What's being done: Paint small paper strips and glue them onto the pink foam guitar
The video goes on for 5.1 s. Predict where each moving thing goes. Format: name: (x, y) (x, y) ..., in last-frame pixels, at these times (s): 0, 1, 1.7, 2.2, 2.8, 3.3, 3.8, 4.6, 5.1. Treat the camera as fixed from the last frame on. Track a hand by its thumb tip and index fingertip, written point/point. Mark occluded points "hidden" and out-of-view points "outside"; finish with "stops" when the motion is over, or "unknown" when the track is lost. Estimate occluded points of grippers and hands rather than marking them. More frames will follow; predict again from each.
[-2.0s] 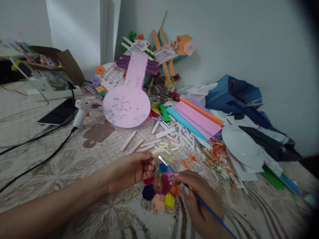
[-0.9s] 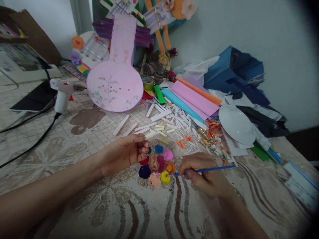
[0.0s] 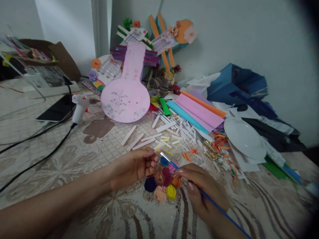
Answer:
blue paintbrush: (203, 193) (206, 187) (208, 183) (203, 187) (204, 182) (204, 183) (201, 189) (207, 183) (197, 189)
right hand: (188, 184)/(180, 173) (190, 179)/(182, 170) (192, 178)/(184, 168) (189, 181)/(181, 171) (190, 177)/(182, 168) (189, 178)/(181, 169) (188, 180)/(181, 170) (191, 176)/(183, 167) (188, 181)/(179, 171)

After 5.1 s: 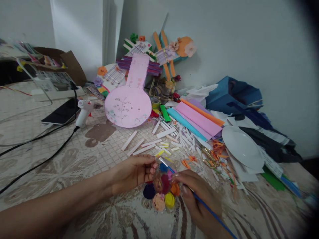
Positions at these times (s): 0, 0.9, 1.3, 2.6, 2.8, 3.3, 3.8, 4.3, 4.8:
blue paintbrush: (196, 197) (199, 196) (197, 197) (198, 199) (205, 192) (201, 198) (207, 192) (199, 199) (201, 198)
right hand: (186, 188)/(178, 178) (187, 190)/(178, 180) (186, 190)/(177, 181) (186, 189)/(178, 180) (190, 183)/(182, 175) (189, 187)/(181, 177) (191, 184)/(184, 176) (186, 192)/(179, 183) (185, 191)/(178, 182)

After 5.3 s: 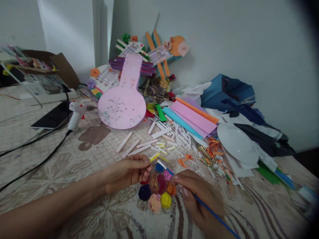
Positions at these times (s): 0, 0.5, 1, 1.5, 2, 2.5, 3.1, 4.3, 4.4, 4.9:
blue paintbrush: (196, 197) (211, 178) (209, 183) (216, 170) (210, 165) (211, 163) (214, 165) (210, 164) (207, 164) (204, 167)
small yellow-painted paper strip: (154, 157) (154, 160) (154, 159) (146, 144) (143, 136) (146, 136) stops
left hand: (152, 163)/(147, 166) (151, 165)/(145, 166) (151, 164)/(145, 165) (145, 149)/(139, 151) (139, 140)/(138, 143) (143, 135)/(144, 138) (140, 139)/(144, 138) (149, 151)/(152, 150) (149, 154)/(152, 153) (149, 154)/(152, 152)
right hand: (184, 188)/(177, 178) (202, 173)/(193, 170) (199, 176)/(189, 173) (205, 163)/(198, 162) (202, 160)/(195, 159) (201, 159)/(195, 158) (202, 159)/(197, 159) (200, 158)/(194, 156) (199, 158)/(192, 158) (198, 161)/(189, 155)

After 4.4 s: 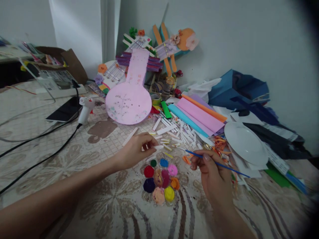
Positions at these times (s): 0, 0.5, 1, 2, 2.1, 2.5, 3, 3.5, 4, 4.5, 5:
blue paintbrush: (213, 161) (210, 164) (212, 164) (224, 160) (225, 160) (226, 158) (226, 157) (226, 157) (225, 158) (225, 157) (190, 166)
small white paper strip: (158, 147) (157, 146) (155, 143) (163, 143) hidden hidden hidden hidden hidden hidden (171, 156)
left hand: (155, 149)/(157, 148) (155, 149)/(157, 147) (153, 144)/(150, 141) (161, 144)/(164, 144) (161, 144)/(164, 144) (164, 144)/(164, 146) (164, 146)/(166, 148) (164, 145)/(161, 146) (165, 146)/(164, 147) (165, 149)/(163, 149) (164, 154)/(164, 155)
right hand: (204, 156)/(197, 155) (203, 158)/(195, 152) (206, 157)/(196, 152) (218, 156)/(207, 152) (218, 155)/(207, 152) (219, 154)/(209, 151) (219, 153)/(209, 150) (218, 153)/(208, 150) (218, 153)/(208, 150) (217, 153)/(207, 150) (178, 165)/(177, 156)

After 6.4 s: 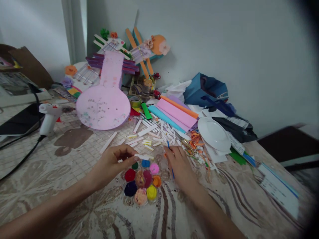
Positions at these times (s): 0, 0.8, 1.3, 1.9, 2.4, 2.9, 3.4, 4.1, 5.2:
blue paintbrush: (170, 158) (163, 161) stops
small white paper strip: (141, 157) (141, 157) (145, 160) (152, 165) (158, 166) (172, 171) (168, 168) (165, 166) (159, 150)
gold-handled scissors: (187, 145) (186, 146) (191, 156) (181, 178) (185, 181) (194, 182) (195, 185) (195, 179) (192, 153)
left hand: (139, 159)/(138, 160) (139, 160)/(135, 162) (141, 162)/(137, 163) (149, 167)/(148, 168) (157, 169)/(155, 170) (166, 171)/(163, 172) (166, 168)/(159, 169) (162, 166)/(155, 167) (156, 151)/(150, 153)
right hand: (170, 158)/(163, 148) (186, 145)/(189, 144) (189, 161)/(191, 158) (183, 187)/(189, 182) (187, 189)/(194, 184) (195, 189)/(203, 191) (197, 196)/(203, 192) (193, 185)/(203, 185) (187, 154)/(186, 151)

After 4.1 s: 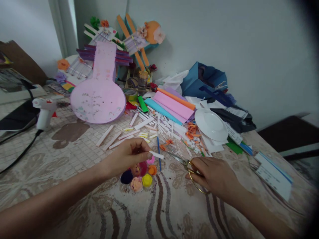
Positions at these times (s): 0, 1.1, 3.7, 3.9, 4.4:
small white paper strip: (157, 155) (152, 140) (126, 140) stops
gold-handled scissors: (188, 167) (186, 143) hidden (183, 148) (183, 148)
left hand: (154, 154)/(148, 156) (149, 141)/(143, 143) (121, 144)/(119, 145) stops
right hand: (187, 172)/(196, 172) (181, 144)/(181, 142) (171, 141)/(170, 141) (158, 152)/(161, 155) (161, 148)/(164, 152)

